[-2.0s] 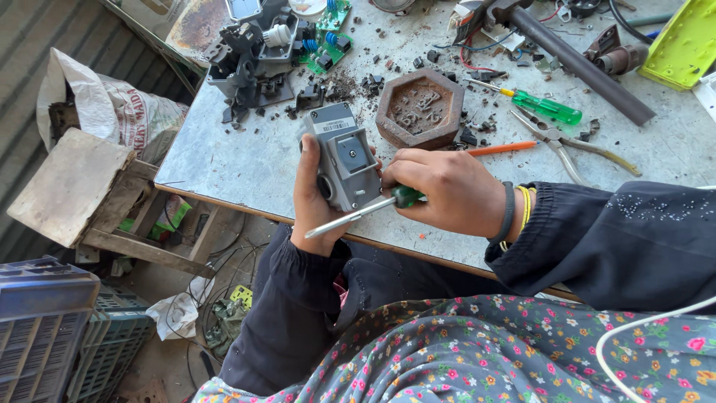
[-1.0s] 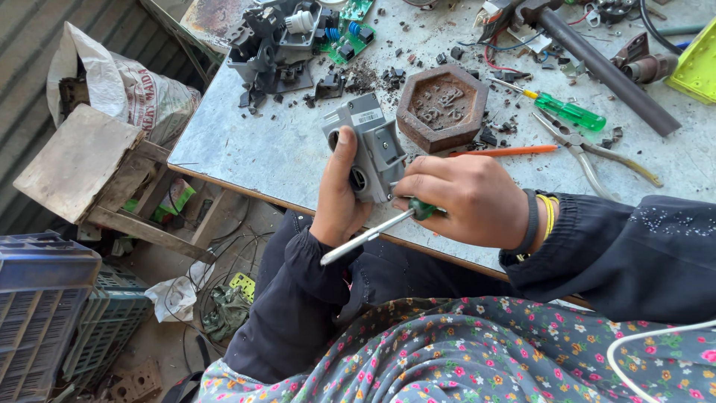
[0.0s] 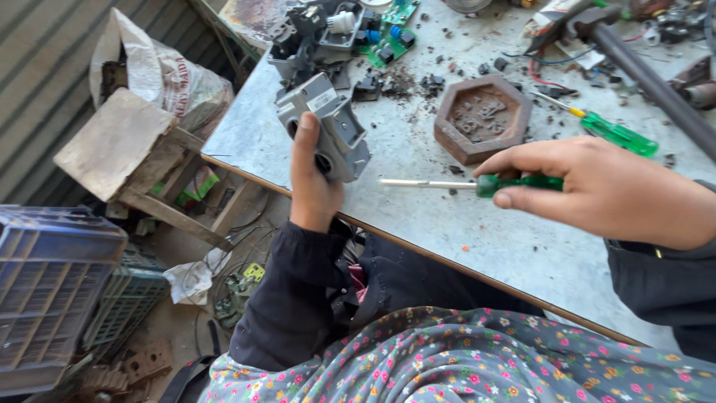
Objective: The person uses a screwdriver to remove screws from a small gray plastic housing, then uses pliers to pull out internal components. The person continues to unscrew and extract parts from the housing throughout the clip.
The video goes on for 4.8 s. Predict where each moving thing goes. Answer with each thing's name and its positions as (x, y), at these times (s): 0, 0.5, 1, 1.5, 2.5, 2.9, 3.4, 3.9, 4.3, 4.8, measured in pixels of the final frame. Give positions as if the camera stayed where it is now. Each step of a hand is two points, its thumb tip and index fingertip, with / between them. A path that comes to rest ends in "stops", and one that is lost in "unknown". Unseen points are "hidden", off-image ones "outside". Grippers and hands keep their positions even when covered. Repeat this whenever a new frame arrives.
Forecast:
gray plastic housing: (329, 128) (330, 135) (340, 140) (345, 141) (338, 137) (338, 136) (394, 144) stops
long screwdriver with dark green handle: (472, 186) (447, 192) (443, 195) (451, 192) (444, 189) (444, 187) (446, 216) (428, 229) stops
left hand: (307, 119)/(328, 105) (311, 128)/(335, 115) (327, 126)/(339, 120) (339, 130)/(344, 115) (326, 123)/(337, 115) (328, 124)/(337, 113) (377, 133)/(396, 121) (379, 132)/(397, 123) (378, 125)/(402, 124) (377, 122)/(404, 123)
right hand: (496, 205)/(479, 173) (468, 195)/(446, 187) (461, 209)/(439, 184) (463, 209)/(461, 180) (461, 208)/(443, 179) (460, 206)/(446, 176) (446, 219)/(433, 192) (438, 217)/(422, 200) (441, 214)/(429, 201) (439, 216)/(422, 196)

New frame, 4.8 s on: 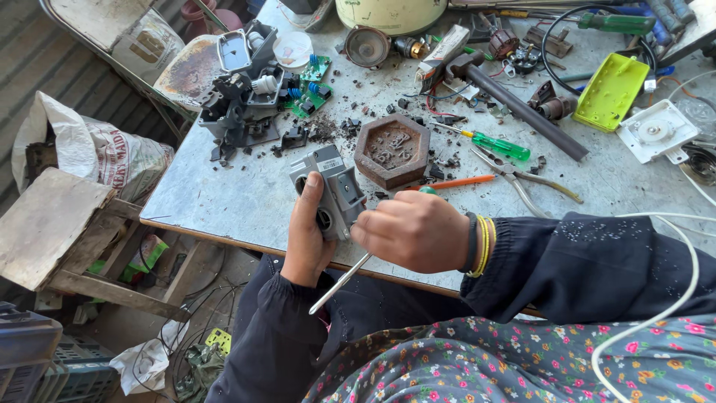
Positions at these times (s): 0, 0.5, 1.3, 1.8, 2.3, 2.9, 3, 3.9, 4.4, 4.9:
gray plastic housing: (331, 191) (334, 192) (336, 192) (328, 191) (306, 195) (287, 189) (287, 190) (289, 191) stops
long screwdriver with dark green handle: (367, 257) (367, 263) (371, 259) (371, 240) (389, 203) (396, 215) (396, 217) (396, 217) stops
left hand: (311, 177)/(336, 174) (315, 177)/(334, 173) (316, 179)/(337, 174) (311, 183)/(329, 177) (275, 183)/(304, 171) (263, 181)/(296, 173) (263, 182)/(297, 173) (264, 183)/(299, 173) (265, 181)/(299, 173) (271, 183)/(297, 171)
right hand: (374, 248)/(356, 233) (368, 249)/(353, 239) (374, 254)/(355, 236) (369, 240)/(368, 225) (407, 232)/(379, 196) (406, 230)/(393, 212) (407, 234)/(391, 214) (404, 225)/(388, 213) (406, 223)/(390, 214) (411, 222)/(395, 215)

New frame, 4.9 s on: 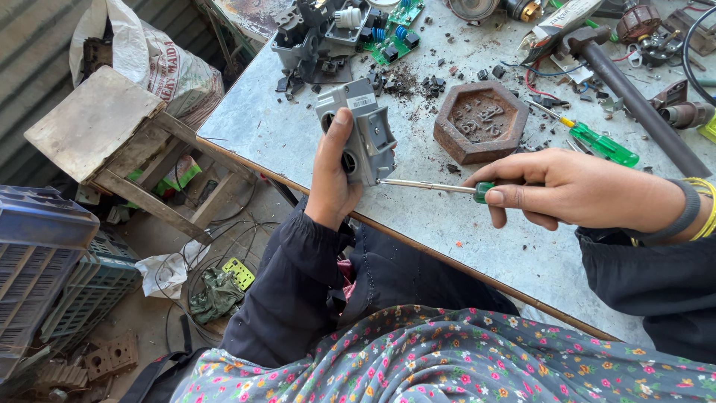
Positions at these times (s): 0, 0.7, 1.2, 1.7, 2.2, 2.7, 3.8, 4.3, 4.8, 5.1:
gray plastic housing: (360, 131) (368, 134) (367, 135) (368, 133) (387, 146) (407, 164) (412, 162) (409, 162) (404, 159) (399, 160)
long screwdriver with dark green handle: (472, 190) (478, 187) (482, 179) (473, 176) (455, 229) (444, 250) (442, 250) (445, 248) (458, 240) (512, 133)
left hand: (342, 116)/(367, 111) (356, 121)/(366, 112) (355, 119)/(365, 113) (357, 121)/(365, 109) (374, 133)/(392, 125) (395, 148)/(411, 138) (403, 142)/(418, 138) (398, 144)/(414, 136) (393, 140)/(411, 133) (383, 143)/(406, 134)
right hand: (487, 196)/(463, 185) (492, 206)/(480, 169) (484, 197)/(494, 168) (494, 183)/(478, 159) (447, 226)/(436, 194) (447, 238)/(429, 216) (448, 234)/(428, 215) (448, 234)/(428, 214) (448, 221)/(440, 201) (505, 112)/(518, 107)

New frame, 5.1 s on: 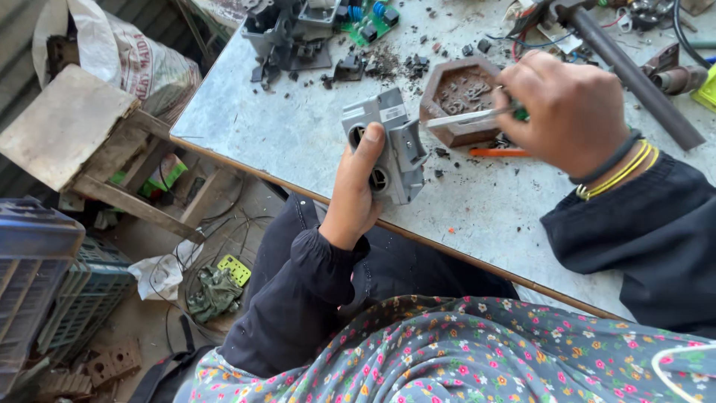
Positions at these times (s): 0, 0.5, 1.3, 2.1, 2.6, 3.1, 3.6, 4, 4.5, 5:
long screwdriver with dark green handle: (503, 112) (461, 194) (451, 189) (449, 206) (448, 210) (441, 218) (443, 214) (452, 221) (534, 89) (469, 179)
left hand: (369, 130)/(393, 119) (373, 131)/(396, 116) (365, 129)/(400, 127) (354, 125)/(403, 131) (359, 130)/(403, 133) (359, 130)/(401, 132) (360, 127)/(403, 133) (360, 127)/(404, 132) (356, 129)/(385, 121) (373, 137)/(393, 120)
right hand: (495, 90)/(509, 83) (438, 194)/(439, 169) (436, 191)/(436, 172) (430, 203)/(432, 180) (432, 207)/(434, 188) (433, 215)/(426, 189) (433, 211)/(434, 189) (444, 212)/(438, 190) (530, 85)/(539, 63) (462, 188)/(441, 143)

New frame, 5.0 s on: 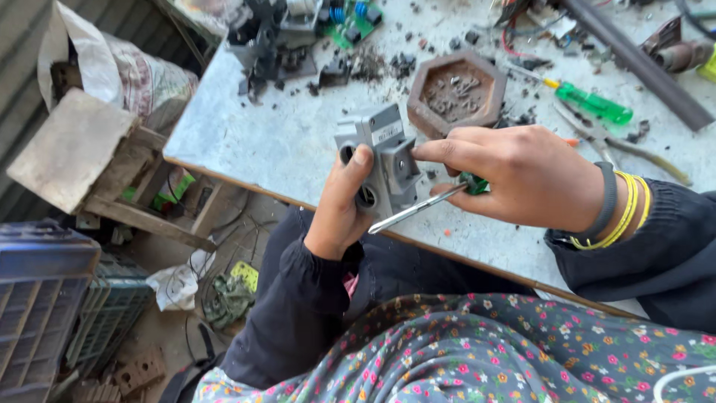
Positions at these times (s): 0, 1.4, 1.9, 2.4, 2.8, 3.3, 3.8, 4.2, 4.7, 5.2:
gray plastic housing: (380, 160) (358, 156) (336, 147) (335, 148) (335, 148) (341, 150) stops
long screwdriver with dark green handle: (459, 188) (473, 157) (454, 162) (447, 166) (446, 166) (449, 158) (462, 164) (459, 152) stops
left hand: (360, 153)/(382, 131) (324, 140)/(368, 133) (310, 137)/(331, 126) (308, 134)/(331, 124) (307, 134)/(333, 124) (320, 135)/(333, 118) (331, 137)/(338, 120) (324, 132)/(331, 113) stops
right hand: (453, 197)/(426, 155) (487, 184)/(459, 140) (463, 176)/(442, 158) (457, 175)/(429, 161) (458, 175)/(430, 160) (467, 182)/(435, 153) (472, 180)/(462, 144) (469, 175)/(474, 134) (480, 161)/(477, 135) (472, 171)/(469, 136)

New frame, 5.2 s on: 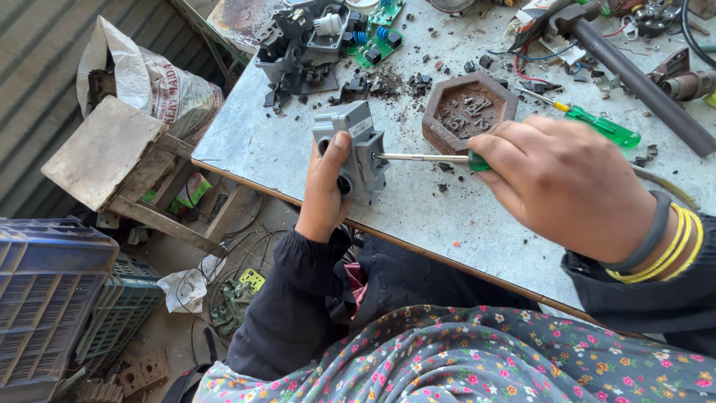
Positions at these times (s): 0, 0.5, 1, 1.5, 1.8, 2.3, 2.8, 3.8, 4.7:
gray plastic housing: (355, 152) (355, 156) (356, 155) (356, 155) (354, 153) (355, 154) (360, 157) (409, 170) (405, 172)
long screwdriver with dark green handle: (467, 159) (467, 163) (470, 153) (469, 160) (460, 155) (469, 159) (473, 162) (455, 193) (457, 198)
left hand: (339, 137)/(348, 122) (340, 141)/(346, 123) (342, 141)/(348, 125) (340, 139)/(349, 122) (338, 137)/(346, 122) (341, 138)/(348, 120) (350, 143)/(353, 128) (398, 162)/(404, 140) (395, 162)/(403, 140)
right hand: (480, 176)/(478, 142) (476, 182)/(477, 145) (474, 171)/(477, 128) (473, 176)/(474, 140) (488, 170)/(468, 139) (470, 180)/(478, 143) (473, 178)/(469, 137) (448, 198)/(442, 173) (441, 200)/(441, 177)

